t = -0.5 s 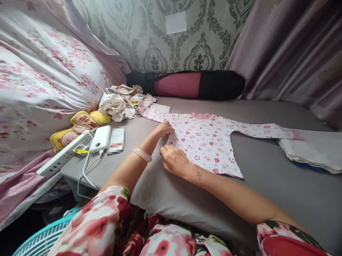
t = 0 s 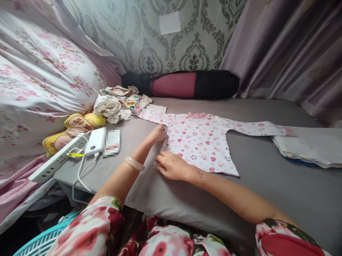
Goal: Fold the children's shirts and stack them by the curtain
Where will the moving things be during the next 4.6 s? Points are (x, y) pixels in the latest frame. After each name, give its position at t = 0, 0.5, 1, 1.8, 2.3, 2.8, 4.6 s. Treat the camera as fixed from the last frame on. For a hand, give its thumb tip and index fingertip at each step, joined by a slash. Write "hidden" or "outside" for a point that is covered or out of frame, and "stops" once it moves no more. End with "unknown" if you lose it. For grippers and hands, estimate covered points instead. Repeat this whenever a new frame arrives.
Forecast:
left hand: (168, 138)/(166, 132) (185, 147)/(186, 143) (180, 148)/(176, 138) (196, 125)/(192, 118) (194, 122)/(190, 115) (194, 122)/(190, 116) (195, 123)/(195, 118)
right hand: (157, 166)/(158, 165) (190, 146)/(190, 138) (211, 147)/(216, 138) (201, 123)/(205, 117) (201, 122)/(205, 116) (224, 116)/(228, 115) (266, 122)/(268, 118)

